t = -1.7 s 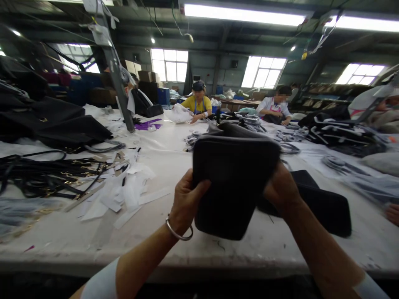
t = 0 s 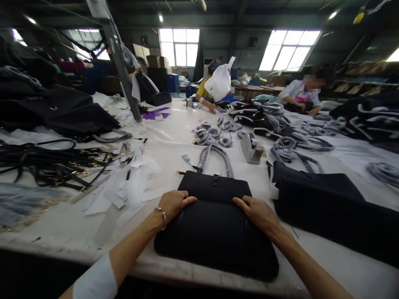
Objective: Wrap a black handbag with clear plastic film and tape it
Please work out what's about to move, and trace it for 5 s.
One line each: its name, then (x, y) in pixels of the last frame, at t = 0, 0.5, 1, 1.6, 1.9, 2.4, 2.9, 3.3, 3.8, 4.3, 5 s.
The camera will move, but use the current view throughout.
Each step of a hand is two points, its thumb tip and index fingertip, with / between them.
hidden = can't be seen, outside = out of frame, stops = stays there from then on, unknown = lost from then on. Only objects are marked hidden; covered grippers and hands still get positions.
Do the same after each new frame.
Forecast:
black handbag with wrapped handles: (215, 224) (214, 220) (215, 222) (218, 225) (209, 220) (206, 222) (207, 217) (212, 209) (209, 205) (208, 203) (210, 209)
left hand: (195, 197)/(185, 204) (189, 192)/(177, 200) (219, 189)/(216, 184) (260, 233)/(235, 228) (253, 212)/(236, 212) (223, 203)/(217, 198) (181, 188)/(176, 195) (181, 185)/(181, 184) (163, 165)/(164, 160) unknown
right hand: (237, 199)/(246, 212) (264, 223)/(255, 208) (250, 193)/(244, 190) (274, 211)/(257, 220) (253, 220)/(245, 208) (224, 208)/(224, 195) (218, 195)/(216, 189) (208, 199)/(207, 185) (208, 198)/(206, 185) (210, 195)/(210, 187) (211, 192)/(209, 186)

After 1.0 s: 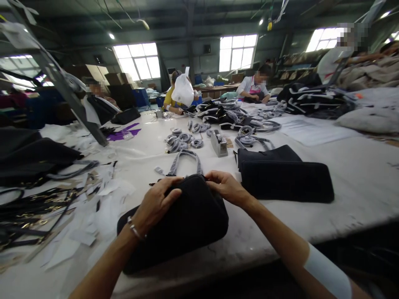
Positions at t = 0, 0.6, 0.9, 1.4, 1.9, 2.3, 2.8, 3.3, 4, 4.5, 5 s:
black handbag with wrapped handles: (178, 223) (181, 225) (185, 223) (184, 226) (184, 221) (188, 211) (187, 209) (185, 207) (188, 212) (188, 210) (187, 208)
left hand: (178, 191)/(178, 187) (216, 217)/(200, 221) (219, 201)/(209, 206) (197, 202)/(193, 199) (155, 202)/(153, 210) (155, 199)/(156, 198) (135, 186)/(136, 180) unknown
right hand: (203, 185)/(202, 185) (227, 194)/(219, 207) (220, 208)/(215, 199) (195, 207)/(195, 195) (189, 197)/(188, 191) (184, 203)/(183, 191) (184, 202)/(181, 191) (186, 199)/(185, 191) stops

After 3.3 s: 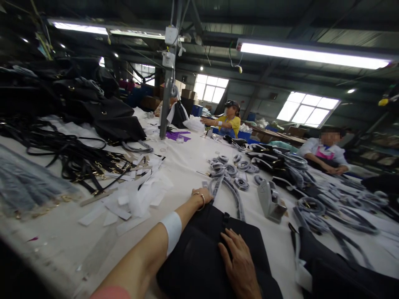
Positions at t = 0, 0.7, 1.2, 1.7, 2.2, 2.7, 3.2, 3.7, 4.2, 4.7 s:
black handbag with wrapped handles: (215, 257) (216, 267) (216, 264) (214, 259) (215, 250) (213, 251) (215, 252) (213, 248) (214, 248) (210, 247)

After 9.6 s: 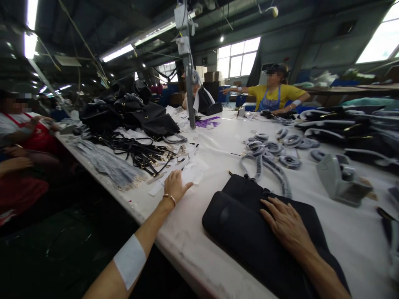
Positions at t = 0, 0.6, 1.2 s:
black handbag with wrapped handles: (268, 233) (263, 237) (259, 232)
left hand: (192, 183)/(184, 173) (174, 169)/(176, 170) (211, 181)/(211, 171)

